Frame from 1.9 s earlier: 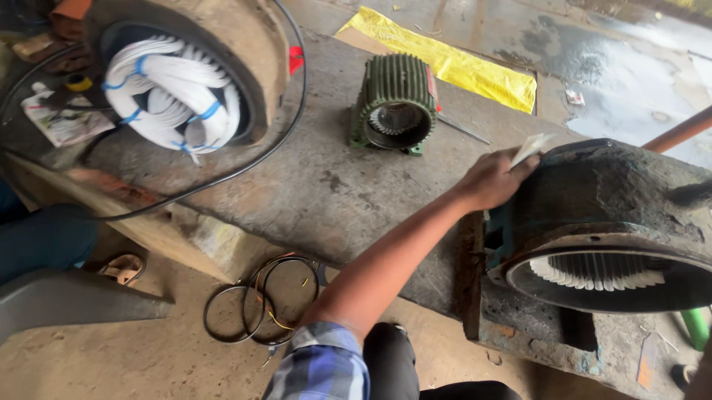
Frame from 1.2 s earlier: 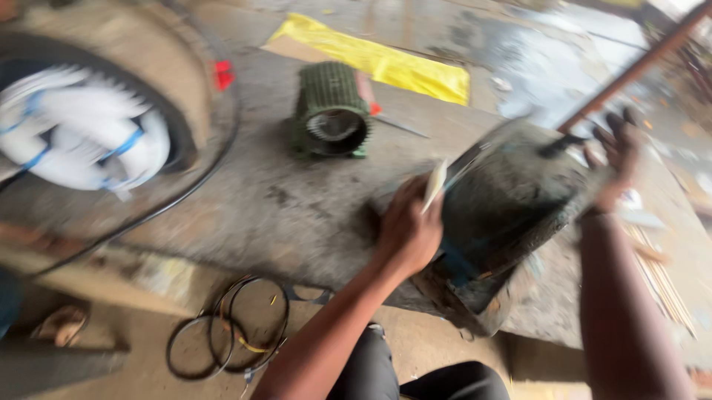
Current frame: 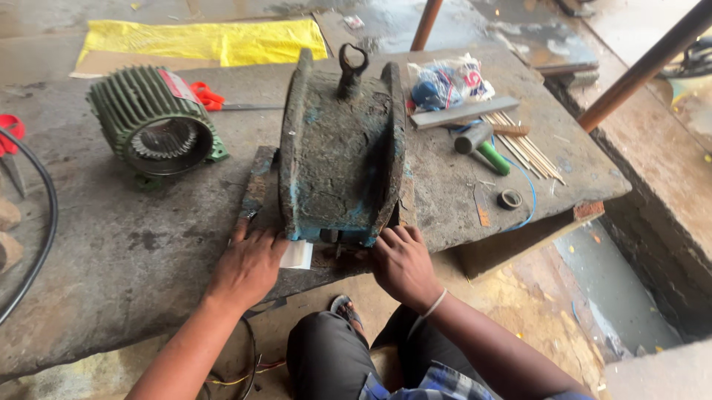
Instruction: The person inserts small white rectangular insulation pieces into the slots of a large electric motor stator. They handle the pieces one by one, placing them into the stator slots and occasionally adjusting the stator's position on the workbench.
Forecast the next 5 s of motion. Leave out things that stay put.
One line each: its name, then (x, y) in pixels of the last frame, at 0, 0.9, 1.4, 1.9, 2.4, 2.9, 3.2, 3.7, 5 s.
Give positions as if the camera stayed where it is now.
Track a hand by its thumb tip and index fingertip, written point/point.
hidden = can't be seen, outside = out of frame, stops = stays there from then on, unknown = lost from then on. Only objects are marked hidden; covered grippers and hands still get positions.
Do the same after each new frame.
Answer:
large blue motor stator with rusty base: (339, 161) (352, 170) (366, 143) (352, 104) (351, 99) (337, 113) (308, 144) (303, 157) (337, 157)
stack of white insulation pieces: (296, 254) (315, 265) (324, 243) (294, 99) (275, 54) (206, 393) outside (351, 361) (287, 314)
left hand: (276, 249)/(283, 236) (294, 263)/(298, 249) (291, 244)/(301, 228) (290, 112)/(284, 110) (277, 76)/(266, 66) (223, 365)/(217, 345) (223, 373)/(242, 369) (355, 348)/(361, 334) (294, 298)/(298, 308)
right hand: (361, 254)/(373, 248) (373, 260)/(385, 252) (408, 237)/(440, 240) (402, 96)/(416, 121) (446, 61)/(426, 66) (447, 118)/(417, 131) (376, 204)/(341, 201) (408, 309)/(402, 299) (450, 134)/(445, 127)

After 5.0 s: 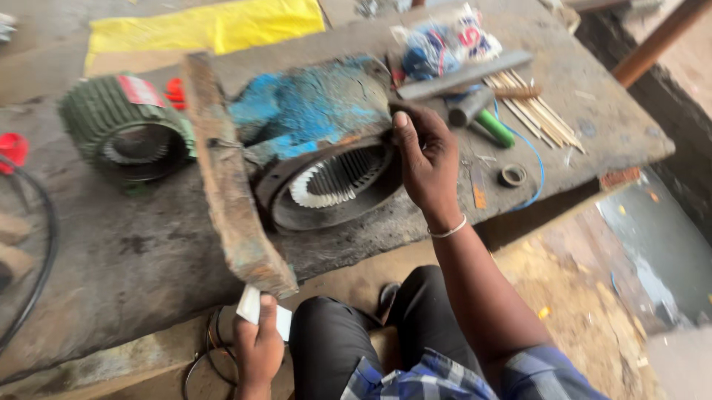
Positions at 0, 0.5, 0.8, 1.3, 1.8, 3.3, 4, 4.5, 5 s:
large blue motor stator with rusty base: (298, 150) (315, 148) stops
stack of white insulation pieces: (264, 312) (341, 348) (336, 352) (330, 331) (324, 313) (284, 316) (283, 316) (297, 315) (340, 328)
beige plastic chair: (545, 392) (545, 392) (545, 392) hidden hidden (536, 383) (549, 376) (533, 378) outside
left hand: (269, 297)/(276, 304) (324, 331)/(340, 317) (324, 320)/(340, 309) (338, 284)/(348, 277) (336, 300)/(340, 287) (283, 304)/(275, 290) (283, 304)/(278, 290) (304, 305)/(300, 294) (355, 316)/(350, 306)
right hand: (406, 118)/(404, 110) (382, 324)/(380, 313) (419, 305)/(422, 292) (396, 288)/(387, 287) (394, 287)/(384, 285) (379, 353)/(372, 344) (388, 352)/(387, 346) (388, 305)/(387, 297) (355, 349)/(363, 317)

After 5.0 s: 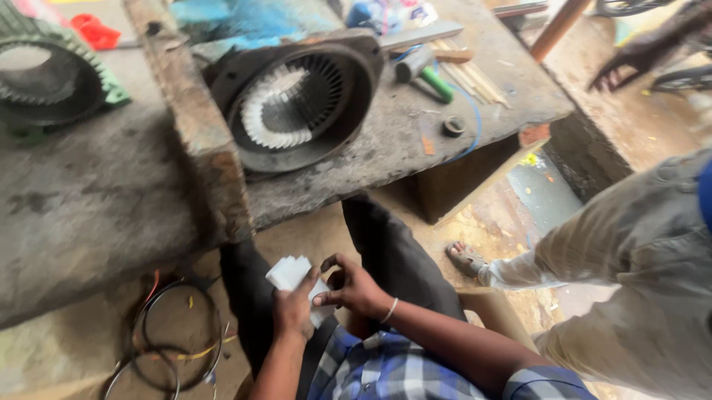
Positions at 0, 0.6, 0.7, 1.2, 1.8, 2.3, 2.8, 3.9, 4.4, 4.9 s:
stack of white insulation pieces: (298, 287) (292, 287) (280, 284) (312, 284) (284, 277) (260, 262) (279, 252) (290, 258) (294, 260) (296, 261)
single white insulation piece: hidden (330, 267) (330, 266) (339, 288) (317, 276) (338, 168) (317, 136) (312, 133) (313, 130) hidden
left hand: (315, 272)/(308, 265) (301, 270)/(306, 262) (297, 268)/(302, 265) (333, 283)/(326, 280) (312, 276)/(306, 265) (278, 247)/(286, 249) (292, 254)/(282, 257) (298, 260)/(286, 258) (301, 261)/(290, 258) (303, 264)/(293, 261)
right hand: (317, 303)/(323, 272) (339, 270)/(333, 261) (341, 268)/(336, 261) (346, 298)/(340, 286) (328, 295)/(320, 285) (340, 198)/(332, 182) (325, 161)/(315, 137) (312, 144)/(323, 150) (307, 144)/(318, 146) (315, 146)/(319, 120)

